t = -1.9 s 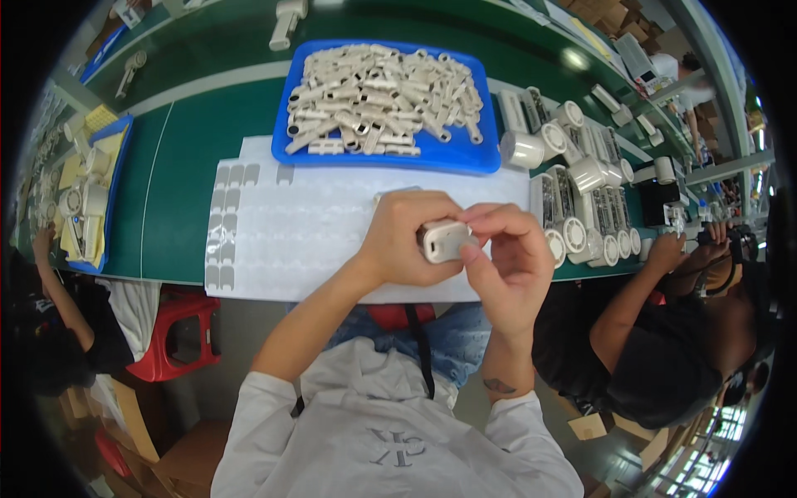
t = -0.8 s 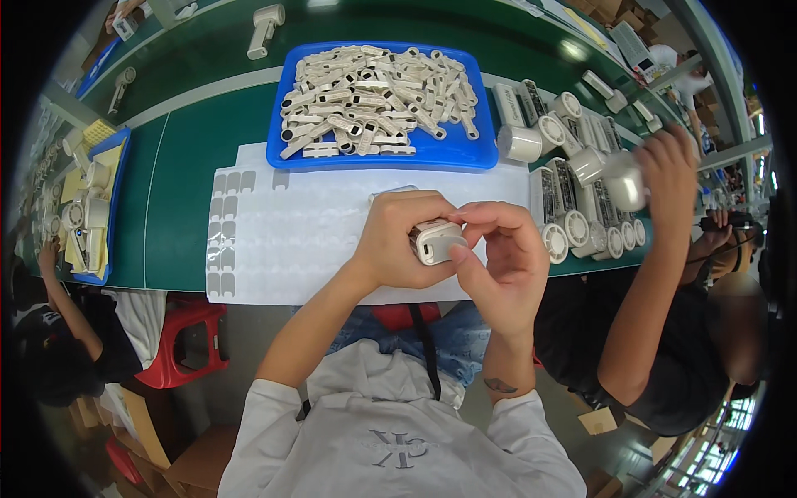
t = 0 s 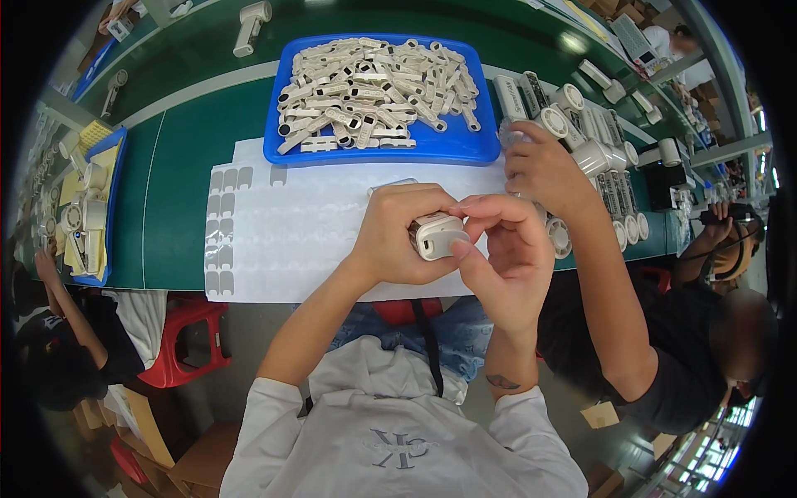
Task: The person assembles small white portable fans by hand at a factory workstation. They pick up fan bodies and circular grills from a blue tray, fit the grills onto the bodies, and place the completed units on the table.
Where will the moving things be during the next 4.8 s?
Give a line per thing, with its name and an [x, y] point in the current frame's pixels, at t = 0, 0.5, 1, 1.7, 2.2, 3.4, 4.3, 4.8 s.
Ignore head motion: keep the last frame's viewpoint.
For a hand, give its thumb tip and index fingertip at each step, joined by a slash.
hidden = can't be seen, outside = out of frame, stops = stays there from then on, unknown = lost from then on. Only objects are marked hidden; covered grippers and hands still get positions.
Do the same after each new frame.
white portable fan: [435, 234] [434, 234] [432, 232] [431, 233] [428, 230] [404, 233] [357, 9] [352, 17]
gray oval sticker: [450, 240] [448, 240] [449, 239] [449, 242] [442, 239] [418, 234] hidden hidden
left hand: [459, 252]/[456, 220] [458, 250]/[456, 221] [453, 249]/[451, 218] [455, 250]/[453, 217] [454, 245]/[450, 216] [433, 258]/[429, 228] [380, 13]/outside [525, 134]/[521, 114]
right hand: [452, 249]/[465, 206] [449, 248]/[463, 206] [452, 245]/[476, 193] [451, 248]/[479, 198] [445, 249]/[464, 202] [441, 232]/[452, 203] [507, 328]/[512, 304] [504, 273]/[527, 222]

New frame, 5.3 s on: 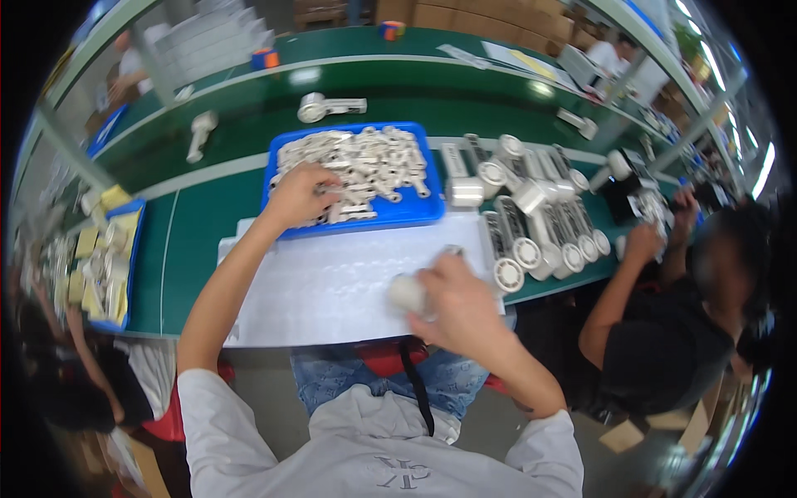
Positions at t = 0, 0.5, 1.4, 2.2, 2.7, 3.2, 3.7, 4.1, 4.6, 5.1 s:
white portable fan: [421, 284] [373, 256] [384, 261] [380, 262] [398, 286] [393, 283] [396, 278] [391, 263] [173, 300] [191, 318]
white fan handle cover: hidden [335, 178] [406, 256] [392, 258] [404, 295] [396, 290] [402, 285] [396, 273] hidden hidden
left hand: [334, 198]/[334, 186] [340, 185]/[340, 174] [373, 279]/[376, 250] [377, 274]/[381, 250] [383, 297]/[390, 273] [386, 292]/[391, 267] [396, 292]/[392, 264] [383, 282]/[379, 247] [152, 287]/[160, 266] [172, 303]/[175, 282]
right hand: [420, 314]/[426, 284] [317, 265]/[334, 240] [416, 266]/[411, 250] [402, 262]/[399, 252] [405, 301]/[397, 262] [401, 297]/[399, 263] [401, 294]/[400, 262] [408, 264]/[412, 233] [286, 275]/[283, 263] [286, 254]/[282, 246]

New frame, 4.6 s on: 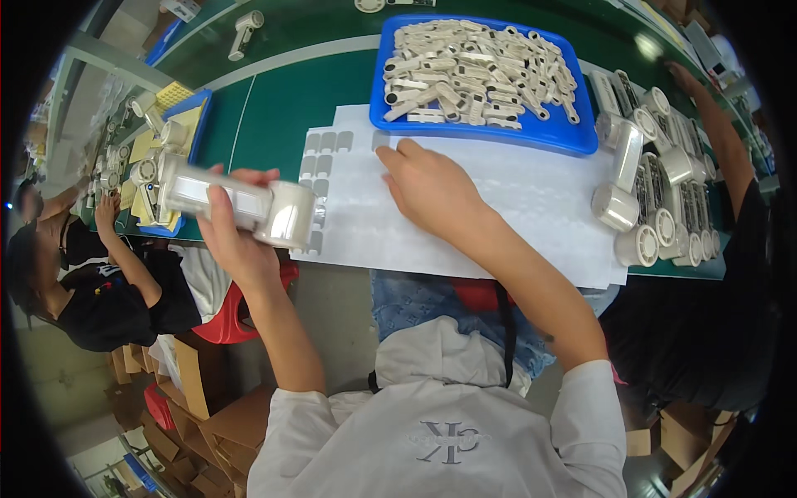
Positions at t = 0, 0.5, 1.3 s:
white portable fan: [237, 203] [260, 227] [374, 204]
gray oval sticker: [380, 141] [403, 139] [459, 137]
left hand: [207, 189]/[223, 160] [235, 208]/[242, 181] [397, 199]/[387, 162]
right hand: [395, 180]/[393, 164] [395, 153]/[390, 143] [469, 148]/[474, 136]

